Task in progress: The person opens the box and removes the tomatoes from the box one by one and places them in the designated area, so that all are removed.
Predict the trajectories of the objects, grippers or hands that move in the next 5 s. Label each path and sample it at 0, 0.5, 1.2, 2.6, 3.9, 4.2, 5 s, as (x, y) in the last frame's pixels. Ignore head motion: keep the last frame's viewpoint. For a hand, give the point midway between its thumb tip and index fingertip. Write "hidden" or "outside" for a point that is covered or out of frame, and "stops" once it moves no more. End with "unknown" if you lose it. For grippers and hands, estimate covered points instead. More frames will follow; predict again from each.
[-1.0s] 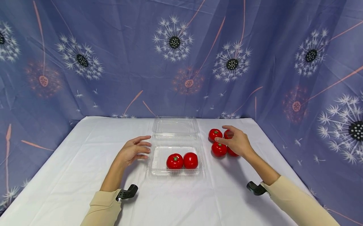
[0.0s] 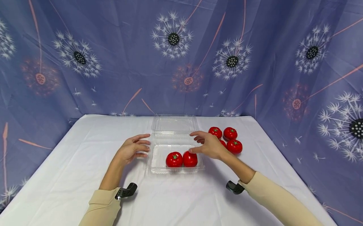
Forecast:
red tomato: (174, 160) (174, 160) (174, 160) (173, 157) (186, 140) (191, 139) (209, 143)
right hand: (189, 144) (177, 154) (173, 158) (170, 158) (185, 137) (190, 137) (208, 141)

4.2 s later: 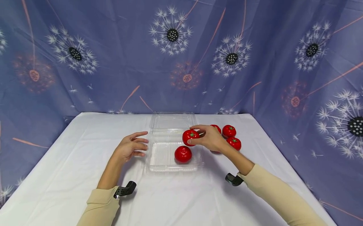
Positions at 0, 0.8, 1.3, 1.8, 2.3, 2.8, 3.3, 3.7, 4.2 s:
red tomato: (191, 137) (208, 141) (216, 150) (220, 157) (220, 160) stops
right hand: (189, 135) (208, 139) (215, 148) (220, 155) (220, 158) stops

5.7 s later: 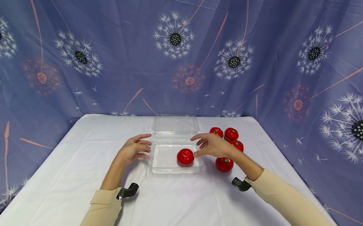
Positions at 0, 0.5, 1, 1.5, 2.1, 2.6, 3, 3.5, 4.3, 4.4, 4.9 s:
red tomato: (185, 157) (185, 157) (185, 157) (185, 157) (185, 157) (185, 157) (185, 155) (187, 149) (191, 148) (191, 148) (194, 147)
right hand: (192, 149) (184, 154) (183, 155) (181, 157) (181, 159) (181, 159) (181, 158) (183, 151) (186, 150) (187, 151) (190, 149)

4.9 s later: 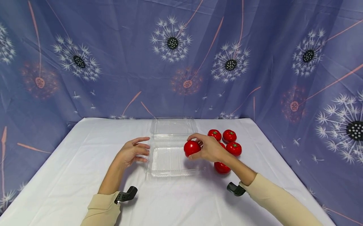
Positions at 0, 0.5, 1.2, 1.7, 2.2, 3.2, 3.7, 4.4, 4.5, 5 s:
red tomato: (192, 149) (194, 149) (193, 149) (196, 149) (198, 148) (221, 145) (233, 150) (240, 158) (240, 160) (240, 163)
right hand: (188, 151) (190, 151) (192, 152) (192, 150) (195, 150) (220, 145) (231, 151) (239, 161) (239, 163) (239, 166)

